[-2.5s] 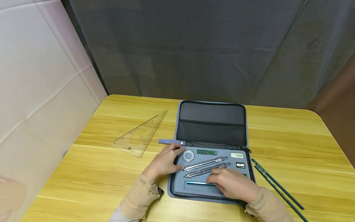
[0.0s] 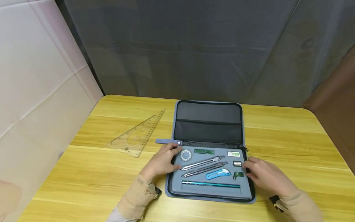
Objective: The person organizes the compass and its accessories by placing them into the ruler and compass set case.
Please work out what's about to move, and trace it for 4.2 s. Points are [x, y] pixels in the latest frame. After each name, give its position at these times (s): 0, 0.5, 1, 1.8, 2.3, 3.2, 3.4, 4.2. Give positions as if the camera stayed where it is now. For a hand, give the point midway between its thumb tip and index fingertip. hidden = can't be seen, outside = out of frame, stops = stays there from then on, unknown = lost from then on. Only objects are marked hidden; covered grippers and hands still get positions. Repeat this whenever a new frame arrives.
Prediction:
green pencil: [274, 182] [274, 182] [274, 182] [270, 176] [269, 175] [268, 173] [269, 172] [245, 173]
right hand: [236, 171] [250, 171] [256, 172] [256, 175] [257, 174] [257, 172] [257, 171] [237, 172]

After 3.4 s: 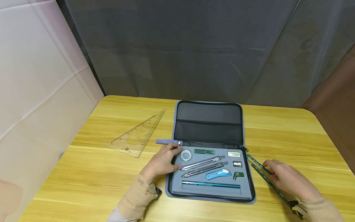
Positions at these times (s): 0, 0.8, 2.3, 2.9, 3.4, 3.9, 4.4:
green pencil: [269, 172] [245, 173] [211, 184] [206, 185] [203, 186] stops
right hand: [257, 171] [237, 172] [206, 182] [202, 184] stops

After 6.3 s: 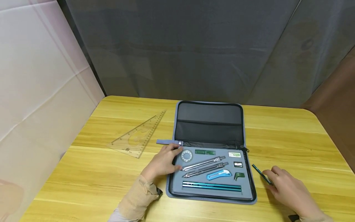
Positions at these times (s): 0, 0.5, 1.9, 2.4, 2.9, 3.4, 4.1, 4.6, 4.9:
green pencil: [268, 181] [274, 187] [275, 184] [260, 182] [239, 180] [223, 181] [208, 188] [205, 189] [203, 189]
right hand: [255, 179] [262, 185] [263, 183] [252, 181] [232, 178] [218, 180] [206, 186] [203, 188] [201, 188]

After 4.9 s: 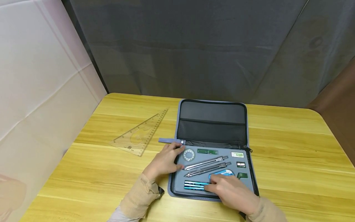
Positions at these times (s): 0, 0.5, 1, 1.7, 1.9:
green pencil: [205, 189] [205, 189] [205, 190] [214, 191] [214, 191]
right hand: [203, 188] [203, 190] [201, 191] [215, 165] [223, 153]

